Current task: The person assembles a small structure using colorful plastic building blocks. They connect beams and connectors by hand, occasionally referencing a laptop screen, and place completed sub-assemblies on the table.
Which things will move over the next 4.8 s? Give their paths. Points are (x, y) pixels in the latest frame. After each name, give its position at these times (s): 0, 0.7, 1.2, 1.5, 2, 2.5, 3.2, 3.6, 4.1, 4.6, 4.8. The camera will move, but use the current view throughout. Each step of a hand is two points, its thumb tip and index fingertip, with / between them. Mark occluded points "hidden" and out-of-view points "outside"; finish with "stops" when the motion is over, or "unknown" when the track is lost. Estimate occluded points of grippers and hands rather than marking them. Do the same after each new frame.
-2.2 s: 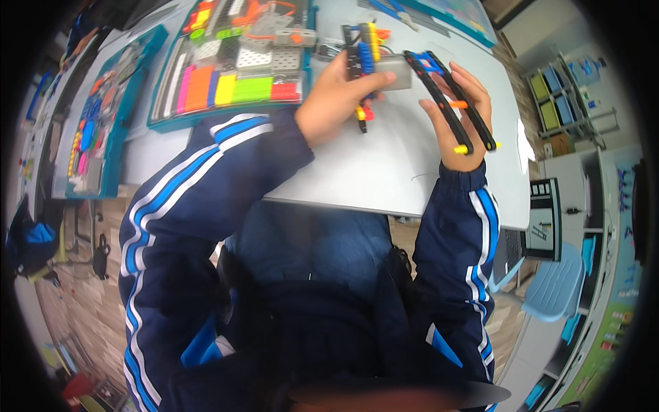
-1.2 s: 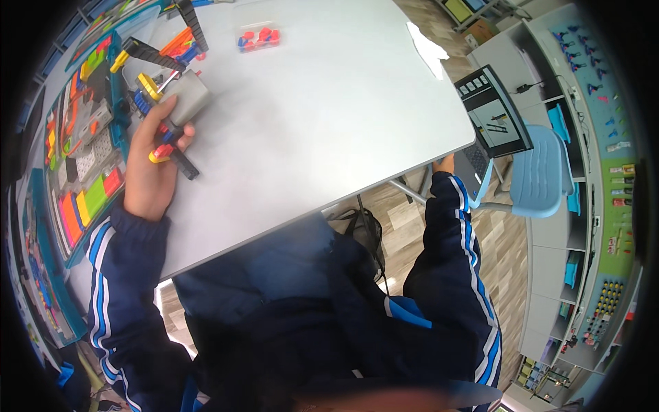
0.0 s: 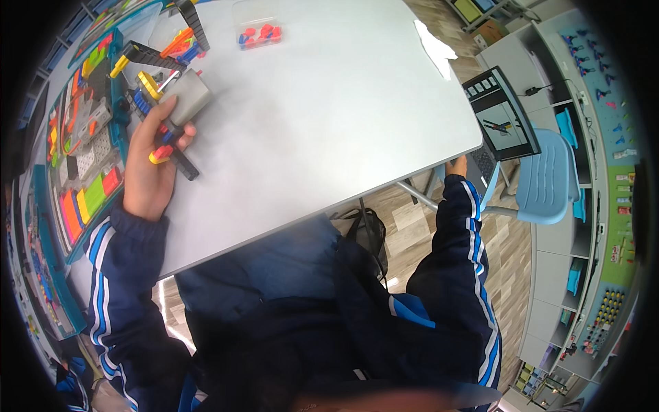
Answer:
gray motor assembly with black beam and gears: (171, 109) (172, 110) (173, 110) (173, 110) (180, 110) (203, 104) (182, 123) (165, 114) stops
black ladder-shaped beam frame: (173, 41) (179, 41) (183, 39) (186, 37) (216, 42) (244, 63) (266, 56) (262, 65) (260, 71) (234, 115) (226, 119)
left hand: (165, 105)/(182, 99) (167, 103)/(182, 99) (168, 104)/(183, 100) (170, 104)/(184, 101) (178, 103)/(188, 103) (192, 100)/(199, 96) (129, 157)/(158, 132) (34, 165)/(34, 156) (58, 199)/(55, 200) (57, 201)/(55, 201) (55, 201)/(52, 206)
right hand: (443, 154)/(455, 153) (442, 149)/(453, 141) (439, 154)/(451, 148) (442, 148)/(452, 141) (495, 144)/(498, 144) (268, 80)/(252, 48) (260, 72)/(251, 63) (256, 75)/(254, 65) (259, 74)/(252, 61) (268, 81)/(229, 72) (263, 85)/(229, 75)

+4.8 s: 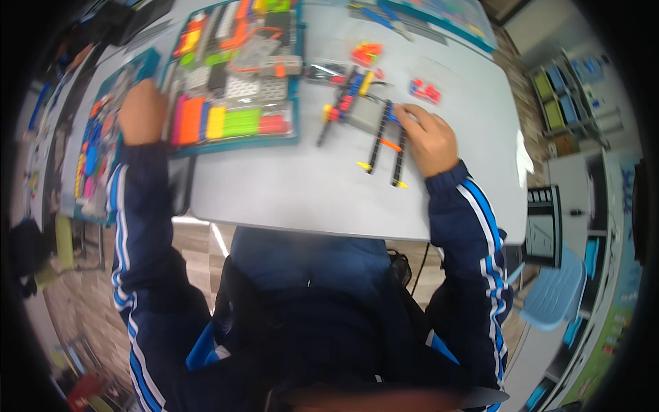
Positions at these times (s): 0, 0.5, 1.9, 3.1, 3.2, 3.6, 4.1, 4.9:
long gray perforated beam: hidden hidden (314, 54) (324, 38) (325, 38) (338, 46) (343, 48) (343, 49)
orange connector pin: hidden hidden hidden (365, 68) (364, 68) (354, 75) stops
left hand: (158, 93)/(151, 95) (157, 90)/(147, 95) (312, 36)/(336, 39) (334, 58)/(345, 55) (335, 57)/(346, 57) (346, 64)/(356, 56) (346, 69)/(355, 63) (346, 69)/(354, 62)
right hand: (413, 129)/(398, 109) (412, 126)/(397, 109) (414, 50)/(415, 44) (370, 76)/(366, 67) (368, 76)/(366, 67) (362, 81)/(361, 72) stops

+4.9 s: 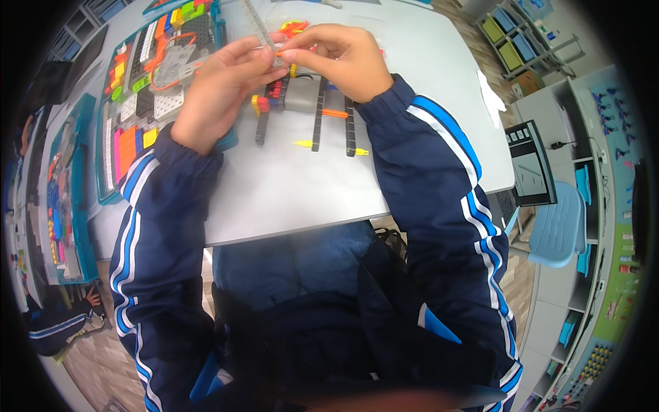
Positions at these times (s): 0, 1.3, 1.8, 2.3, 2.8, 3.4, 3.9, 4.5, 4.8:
long gray perforated beam: (262, 31) (267, 35) (273, 38) (270, 36) (268, 40) (261, 43) (282, 49) (287, 59) (284, 68)
orange connector pin: (279, 54) (285, 48) (288, 53) (285, 54) (281, 60) (288, 55) (319, 71) (308, 94) (288, 115)
left hand: (268, 50)/(278, 41) (272, 51)/(281, 43) (280, 52)/(286, 55) (273, 52)/(282, 46) (269, 40)/(288, 44) (268, 44)/(274, 39) (294, 64)/(269, 41) (294, 66)/(278, 32) (292, 65)/(284, 44)
right hand: (291, 58)/(288, 49) (296, 49)/(300, 41) (297, 56)/(300, 48) (294, 55)/(299, 48) (290, 61)/(297, 53) (314, 9)/(318, 7) (291, 28)/(288, 25) (321, 24)/(315, 18) (319, 19)/(315, 14)

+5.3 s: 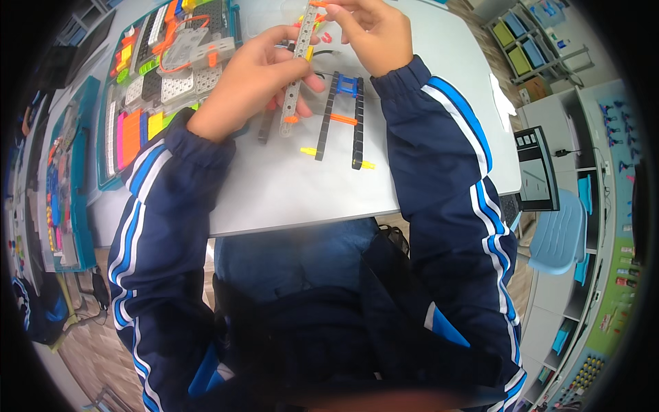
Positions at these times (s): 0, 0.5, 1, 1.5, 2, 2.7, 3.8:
long gray perforated beam: (299, 64) (304, 72) (295, 77) (293, 79) (289, 79) (284, 82) (284, 80)
orange connector pin: (291, 119) (300, 132) (292, 129) (291, 130) (287, 130) stops
orange connector pin: (319, 4) (313, 10) (310, 13) (311, 14) (310, 15) (309, 17) (316, 18)
left hand: (308, 64)/(310, 45) (316, 55)/(309, 61) (304, 57)/(301, 43) (302, 59)/(300, 39) (301, 62)/(298, 37) (300, 60)/(299, 37) (305, 56)/(307, 30)
right hand: (332, 9)/(321, 5) (325, 15)/(317, 10) (324, 17)/(316, 12) (325, 18)/(316, 11) (325, 20)/(316, 13) (324, 21)/(315, 14) (332, 17)/(331, 14)

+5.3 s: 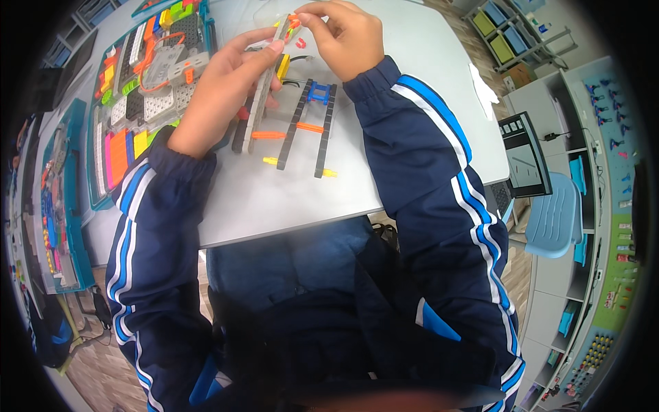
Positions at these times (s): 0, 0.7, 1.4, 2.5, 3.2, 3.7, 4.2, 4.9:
orange connector pin: (268, 135) (279, 137) (281, 138) (281, 142) (280, 142) (276, 141) (272, 140) (259, 121)

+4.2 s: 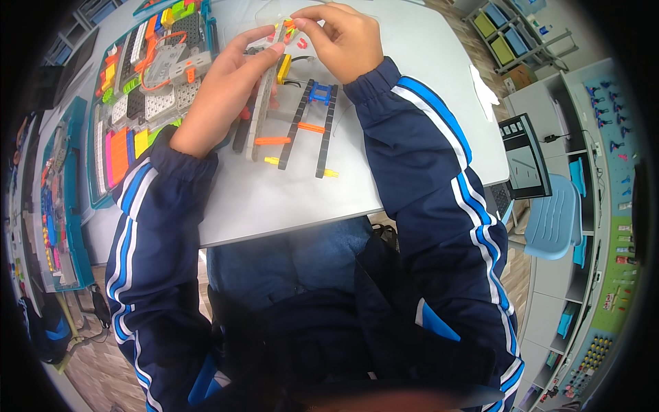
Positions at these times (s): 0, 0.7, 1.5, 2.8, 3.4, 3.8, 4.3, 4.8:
long gray perforated beam: (265, 88) (263, 75) (241, 59) (245, 58) stops
orange connector pin: (273, 140) (260, 121) (262, 97) (267, 99) stops
orange connector pin: (289, 23) (303, 12) outside outside stops
left hand: (276, 50)/(275, 36) (277, 40)/(289, 49) (239, 29)/(258, 29) (243, 27)/(260, 29) (245, 30)/(263, 30) stops
right hand: (304, 20)/(302, 16) (316, 11)/(314, 6) (296, 24)/(288, 22) (301, 38)/(299, 36) (305, 38)/(298, 44) (301, 42)/(299, 46) stops

